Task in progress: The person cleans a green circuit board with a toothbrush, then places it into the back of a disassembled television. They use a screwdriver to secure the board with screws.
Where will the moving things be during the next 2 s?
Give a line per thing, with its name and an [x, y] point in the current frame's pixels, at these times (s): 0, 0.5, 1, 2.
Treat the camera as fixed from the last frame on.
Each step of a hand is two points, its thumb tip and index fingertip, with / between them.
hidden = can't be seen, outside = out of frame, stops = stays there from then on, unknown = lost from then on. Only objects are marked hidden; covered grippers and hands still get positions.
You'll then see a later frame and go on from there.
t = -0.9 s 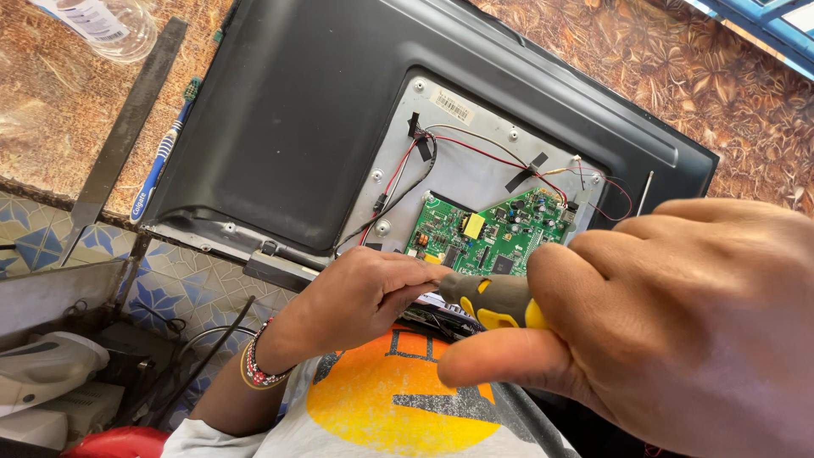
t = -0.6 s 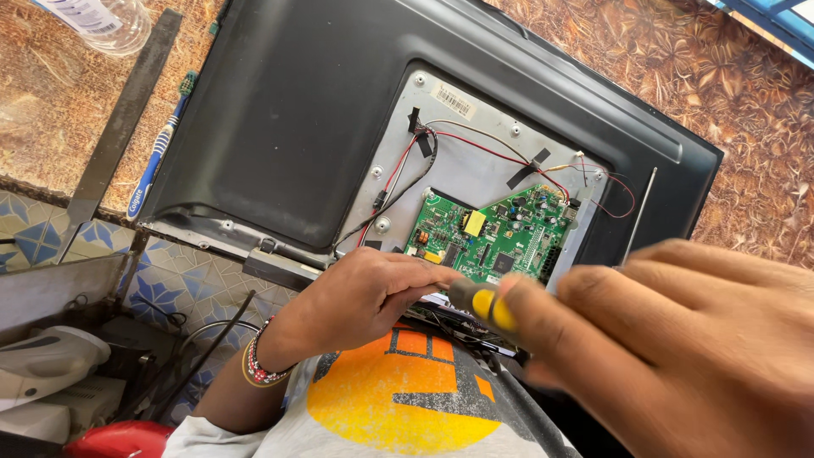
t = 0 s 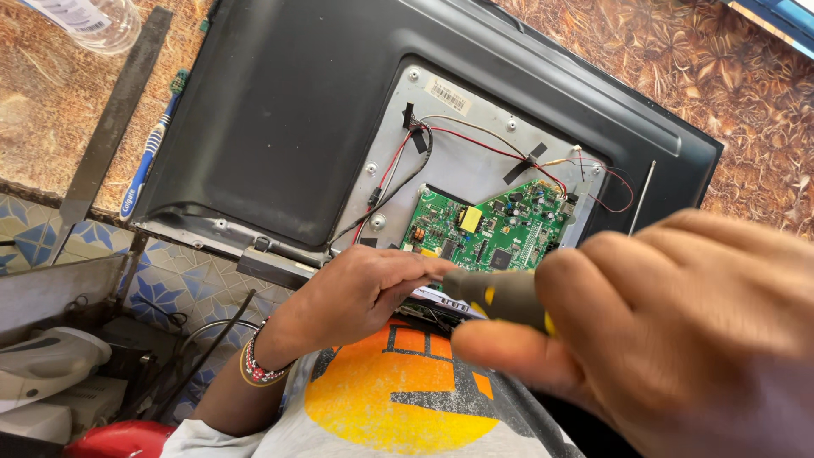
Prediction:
yellow and black screwdriver: hidden [488, 310] [602, 293] [700, 279]
left hand: [420, 279]/[455, 269] [426, 289]/[456, 273] [275, 196]/[291, 181] [365, 210]/[369, 191]

